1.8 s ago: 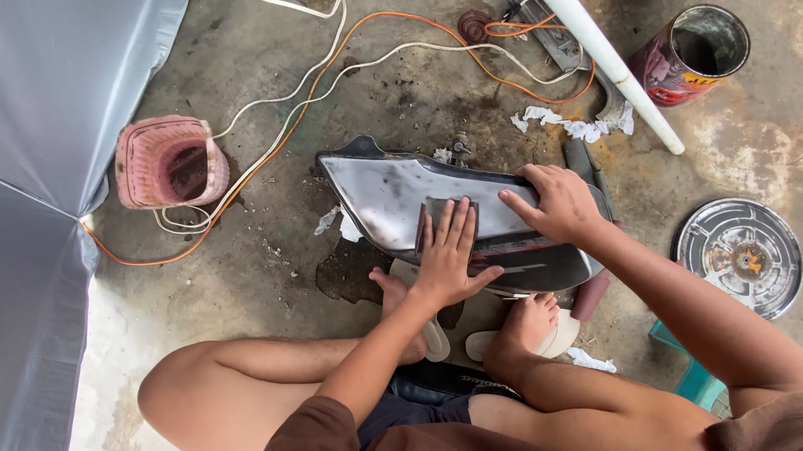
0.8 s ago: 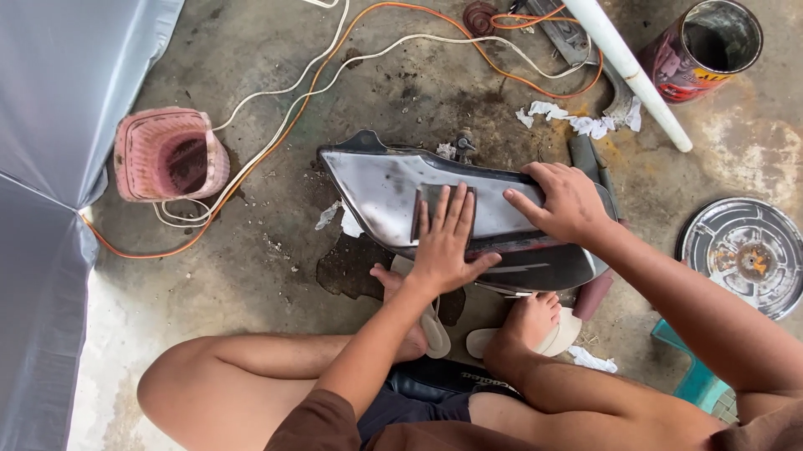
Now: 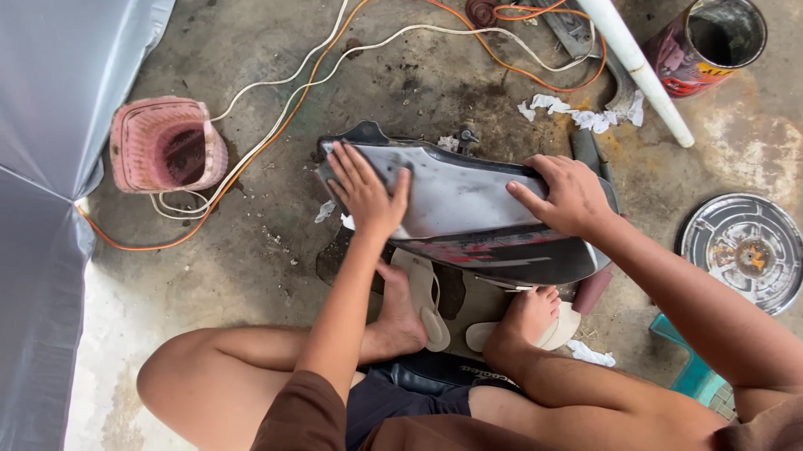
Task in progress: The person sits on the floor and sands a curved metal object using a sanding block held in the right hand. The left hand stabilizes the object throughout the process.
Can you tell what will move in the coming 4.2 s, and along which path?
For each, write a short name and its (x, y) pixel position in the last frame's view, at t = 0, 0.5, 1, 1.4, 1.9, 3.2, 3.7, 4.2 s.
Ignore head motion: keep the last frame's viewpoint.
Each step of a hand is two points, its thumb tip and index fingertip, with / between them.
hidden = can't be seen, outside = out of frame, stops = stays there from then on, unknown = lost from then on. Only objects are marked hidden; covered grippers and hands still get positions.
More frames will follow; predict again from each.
dark sandpaper sanding block: (348, 174) (337, 173) (333, 172) (422, 193) (420, 202) (447, 220) (451, 213) (460, 215)
left hand: (408, 171)/(349, 143) (389, 162)/(338, 139) (392, 163)/(343, 136) (476, 215)/(449, 165) (470, 229)/(444, 178) (498, 270)/(479, 209) (508, 259)/(480, 197) (509, 272)/(494, 206)
right hand: (512, 185)/(527, 170) (516, 186)/(531, 171) (514, 187)/(530, 172) (515, 191)/(534, 170) (515, 193)/(535, 172) (519, 214)/(536, 175) (514, 200)/(529, 174) (512, 193)/(528, 171)

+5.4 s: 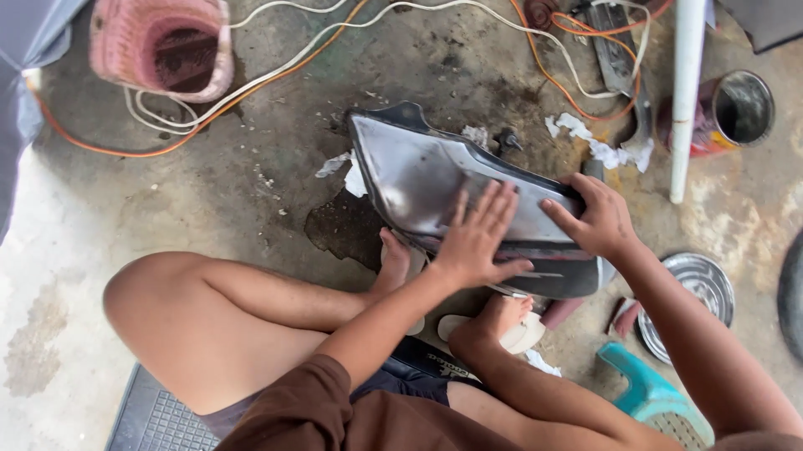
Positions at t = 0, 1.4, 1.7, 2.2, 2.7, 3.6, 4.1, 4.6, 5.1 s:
dark sandpaper sanding block: (481, 207) (425, 200) (483, 228) (482, 234) (459, 212) (380, 162) (390, 164) (411, 181) (432, 192)
silver and black motorcycle fuel tank: (483, 204) (518, 240) (510, 237) (511, 236) (511, 232) (505, 232) stops
left hand: (530, 267)/(516, 195) (521, 242)/(487, 186) (519, 283)/(513, 221) (520, 291)/(513, 226) (517, 259)/(490, 192) (436, 181)/(399, 134) (450, 190)/(420, 137) (461, 211)/(442, 157) (478, 235)/(468, 177)
right hand: (545, 202)/(558, 185) (563, 225)/(578, 205) (548, 219)/(563, 198) stops

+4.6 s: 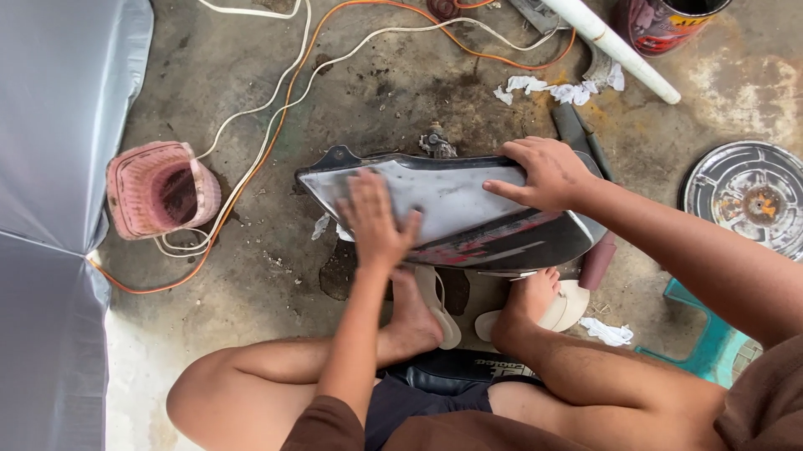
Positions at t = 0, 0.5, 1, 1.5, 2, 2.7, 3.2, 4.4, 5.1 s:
dark sandpaper sanding block: (363, 200) (384, 202) (436, 217) (417, 214) (366, 208) (433, 224) (390, 210) (378, 209) (431, 206)
left hand: (420, 208)/(380, 169) (444, 222)/(411, 176) (493, 258)/(465, 200) (483, 245)/(442, 192) (422, 209)/(370, 179) (503, 264)/(459, 206) (459, 224)/(407, 180) (440, 224)/(397, 183) (492, 249)/(463, 190)

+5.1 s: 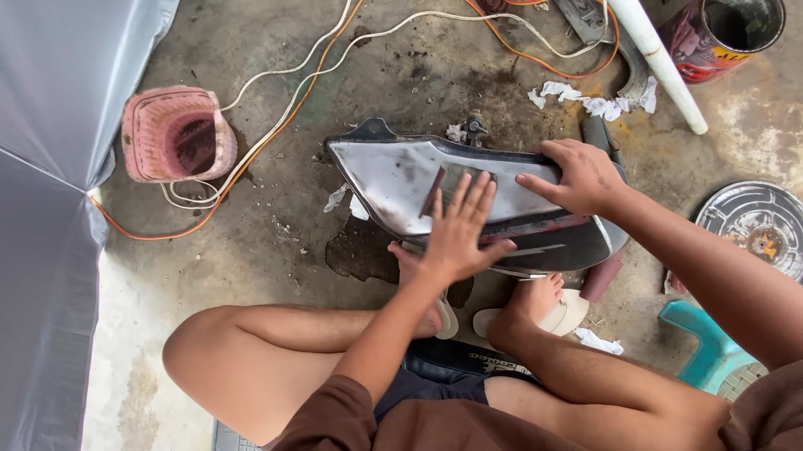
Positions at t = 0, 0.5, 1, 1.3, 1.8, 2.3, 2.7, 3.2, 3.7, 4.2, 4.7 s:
dark sandpaper sanding block: (459, 194) (440, 184) (419, 174) (466, 191) (461, 185) (450, 180) (468, 185) (460, 183) (444, 177) (408, 163) (388, 151)
left hand: (514, 246)/(494, 183) (497, 224)/(477, 169) (484, 210)/(451, 153) (535, 246)/(500, 175) (527, 237)/(495, 166) (515, 218)/(482, 159) (532, 230)/(498, 168) (526, 231)/(494, 168) (509, 222)/(478, 160) (481, 203)/(443, 144) (455, 181)/(417, 128)

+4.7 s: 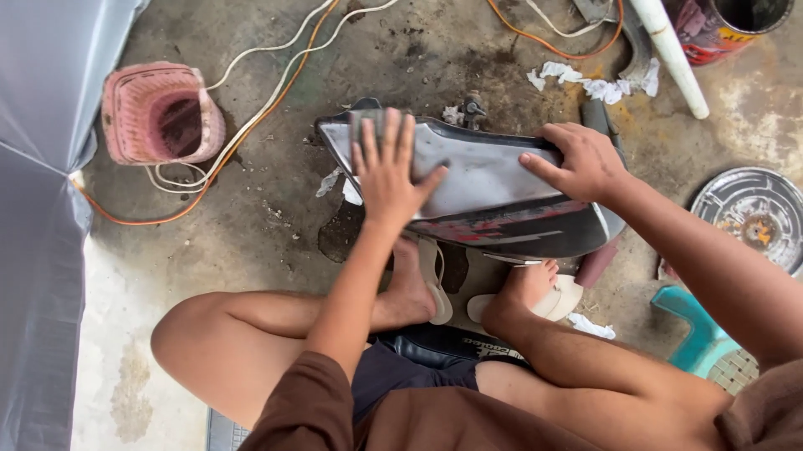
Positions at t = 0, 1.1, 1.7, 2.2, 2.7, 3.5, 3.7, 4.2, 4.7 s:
dark sandpaper sanding block: (380, 139) (429, 153) (460, 192) (455, 189) (433, 186) (424, 194) (349, 153) (362, 156) (390, 171)
left hand: (450, 169)/(410, 115) (505, 195)/(465, 135) (522, 253)/(496, 186) (512, 251)/(489, 181) (492, 222)/(466, 166) (485, 222)/(449, 174) (407, 157)/(367, 126) (431, 163)/(383, 126) (490, 232)/(461, 181)

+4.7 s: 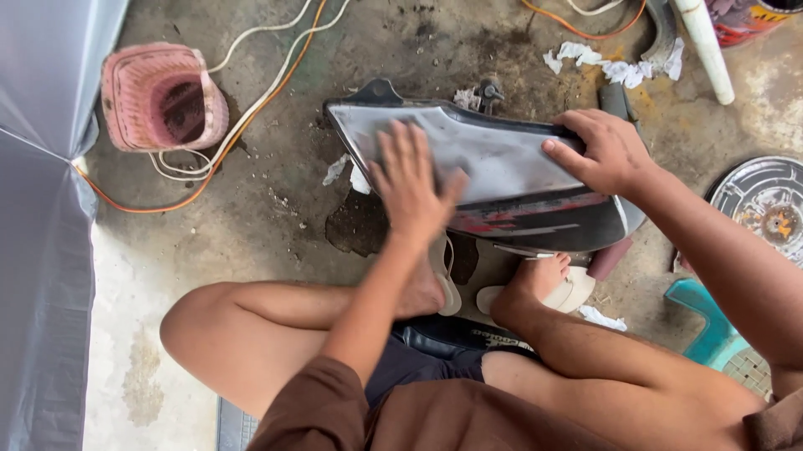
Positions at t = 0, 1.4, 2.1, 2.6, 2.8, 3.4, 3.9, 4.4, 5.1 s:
dark sandpaper sanding block: (399, 154) (408, 156) (417, 167) (420, 164) (362, 126) (366, 148) (336, 130) (338, 124) (446, 159)
left hand: (502, 222)/(474, 167) (490, 175)/(430, 123) (485, 194)/(443, 140) (486, 204)/(447, 145) (445, 141)/(384, 97) (444, 174)/(385, 121) (408, 137)/(349, 97) (408, 128)/(356, 91) (504, 216)/(483, 148)

